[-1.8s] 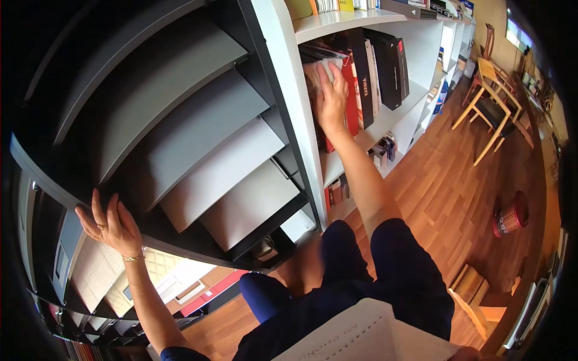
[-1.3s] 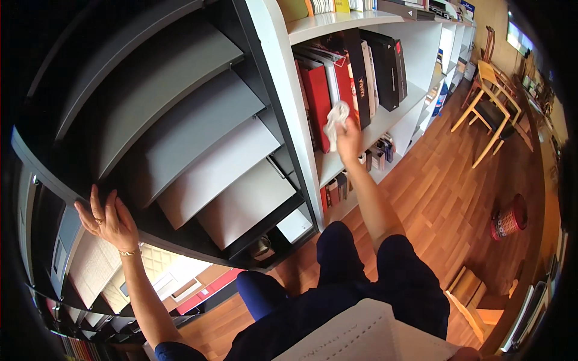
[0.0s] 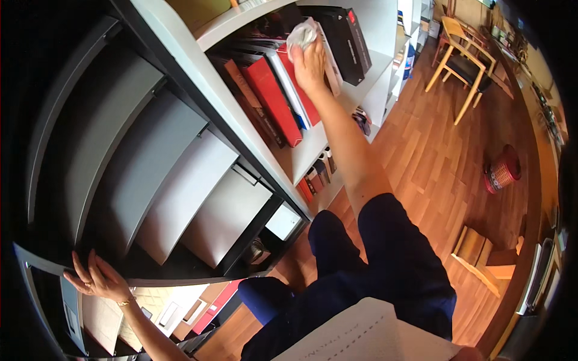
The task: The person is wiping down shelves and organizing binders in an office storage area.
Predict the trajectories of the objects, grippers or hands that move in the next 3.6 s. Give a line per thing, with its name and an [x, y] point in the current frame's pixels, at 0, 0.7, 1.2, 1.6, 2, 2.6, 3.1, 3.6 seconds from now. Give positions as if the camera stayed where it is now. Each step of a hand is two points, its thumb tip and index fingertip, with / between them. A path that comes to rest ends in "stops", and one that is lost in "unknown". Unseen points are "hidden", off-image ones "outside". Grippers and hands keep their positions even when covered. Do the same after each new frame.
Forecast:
white cleaning cloth: [303, 35] [301, 149] [332, 117] [299, 151] [314, 133] [303, 180] [214, 236] [240, 292]
left hand: [93, 259]/[89, 248] [92, 259]/[88, 248] [90, 254]/[86, 245] [89, 256]/[86, 247] [94, 258]/[89, 248] [100, 251]/[96, 246] [215, 242]/[209, 227] [232, 295]/[234, 289]
right hand: [293, 48]/[313, 30] [291, 167]/[290, 159] [329, 126]/[327, 118] [295, 173]/[290, 168] [316, 142]/[315, 132] [308, 171]/[300, 168] [225, 255]/[213, 245] outside

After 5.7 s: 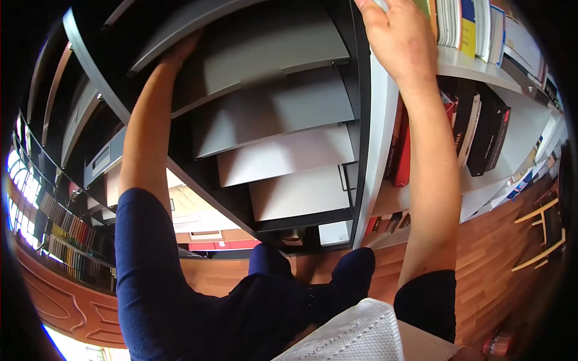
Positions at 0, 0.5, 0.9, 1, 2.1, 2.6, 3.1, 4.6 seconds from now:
white cleaning cloth: hidden hidden [273, 10] [259, 16] [306, 23] [194, 96] [297, 106] [233, 136]
left hand: [206, 21]/[198, 11] outside [308, 11]/[306, 6] [291, 11]/[291, 12] [340, 44]/[326, 18] [191, 112]/[204, 82] [287, 114]/[295, 91] [236, 143]/[234, 122]
right hand: [370, 2]/outside outside [372, 1]/outside [376, 2]/outside [366, 7]/outside [368, 11]/outside [341, 6]/outside [358, 10]/outside

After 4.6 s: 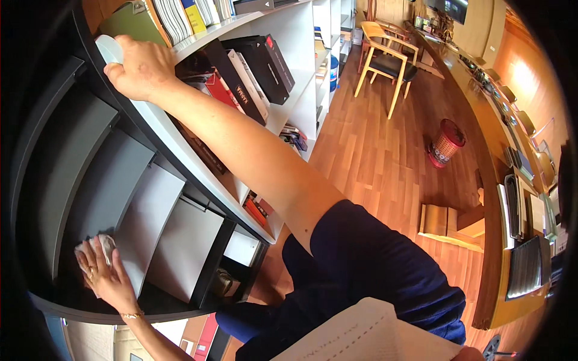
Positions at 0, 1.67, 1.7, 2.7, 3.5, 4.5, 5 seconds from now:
white cleaning cloth: [103, 247] [114, 249] [119, 252] hidden hidden [145, 114] [82, 52]
left hand: [109, 251]/[95, 235] [128, 259]/[115, 242] [133, 263]/[121, 246] [131, 229]/[121, 228] [163, 164]/[159, 164] [166, 133]/[152, 114] [84, 75]/[84, 60]
right hand: [112, 70]/[122, 44] [119, 61]/[119, 34] [119, 62]/[118, 35] [123, 56]/[125, 34] [123, 56]/[123, 34] [118, 65]/[130, 38] [120, 59]/[134, 38]

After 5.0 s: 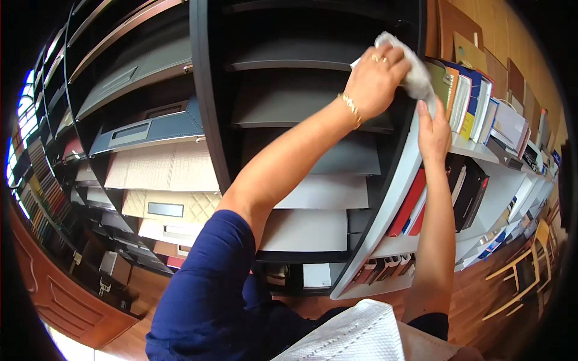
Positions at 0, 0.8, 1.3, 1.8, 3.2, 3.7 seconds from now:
white cleaning cloth: [408, 68] [273, 25] [321, 34] [378, 55] [404, 26] hidden
left hand: [399, 83]/[405, 74] [270, 30]/[273, 29] [369, 40]/[372, 38] [369, 69]/[372, 62] [395, 20]/[392, 19] outside

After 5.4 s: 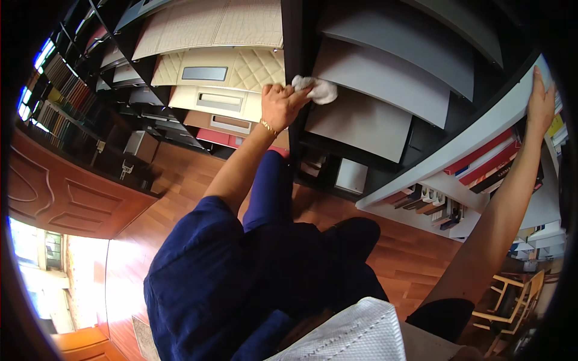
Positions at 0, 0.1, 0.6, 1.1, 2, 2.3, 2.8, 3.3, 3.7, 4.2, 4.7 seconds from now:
white cleaning cloth: [314, 90] [313, 108] [309, 143] [312, 146] [372, 168] [471, 130] [412, 175] [389, 187] [445, 183] [459, 189] [434, 182]
left hand: [306, 101]/[309, 90] [305, 116]/[308, 106] [304, 150]/[305, 144] [296, 172]/[296, 155] [285, 172]/[287, 167] [295, 156]/[303, 149] [193, 165]/[223, 139] [161, 150]/[182, 115] [272, 150]/[313, 97] [267, 27]/[268, 11] [299, 9]/outside

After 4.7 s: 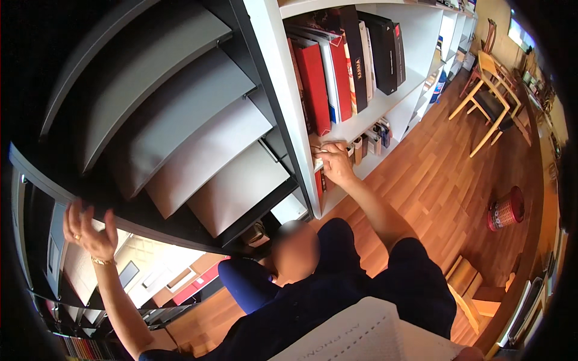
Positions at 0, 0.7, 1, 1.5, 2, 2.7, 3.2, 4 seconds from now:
white cleaning cloth: [323, 151] [321, 122] [326, 50] [335, 122] [341, 67] [356, 24] [354, 70] [371, 111]
left hand: [102, 209]/[86, 203] [97, 192]/[94, 183] stops
right hand: [326, 157]/[320, 154] [320, 133]/[319, 131] [331, 54]/[332, 49] [333, 117]/[331, 115] [339, 79]/[346, 64] [336, 35]/[357, 21] [363, 65]/[359, 60] [368, 122]/[363, 112]

